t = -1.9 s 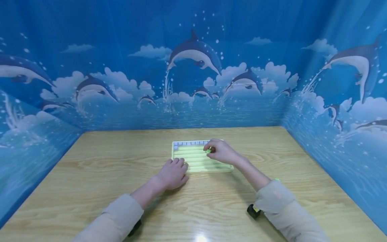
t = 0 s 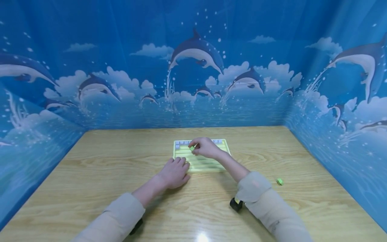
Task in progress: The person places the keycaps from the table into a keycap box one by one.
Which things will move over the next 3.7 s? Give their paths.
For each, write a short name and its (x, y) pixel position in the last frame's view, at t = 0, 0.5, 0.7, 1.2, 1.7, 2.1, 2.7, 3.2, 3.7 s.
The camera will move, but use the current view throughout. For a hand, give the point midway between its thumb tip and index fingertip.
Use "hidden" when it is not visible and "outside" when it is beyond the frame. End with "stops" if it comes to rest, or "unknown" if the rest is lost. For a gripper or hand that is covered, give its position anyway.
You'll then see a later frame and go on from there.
green keycap: (192, 149) (189, 147) (188, 146) (185, 145) (183, 146) stops
right hand: (190, 150) (187, 148) (187, 148) (184, 147) (182, 147) (183, 147) (184, 147) (184, 148) (186, 144)

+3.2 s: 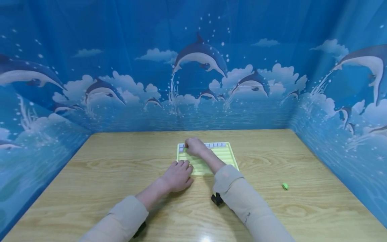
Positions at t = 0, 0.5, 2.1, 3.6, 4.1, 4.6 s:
green keycap: (285, 186) (285, 186) hidden (257, 169) (239, 161) (225, 156)

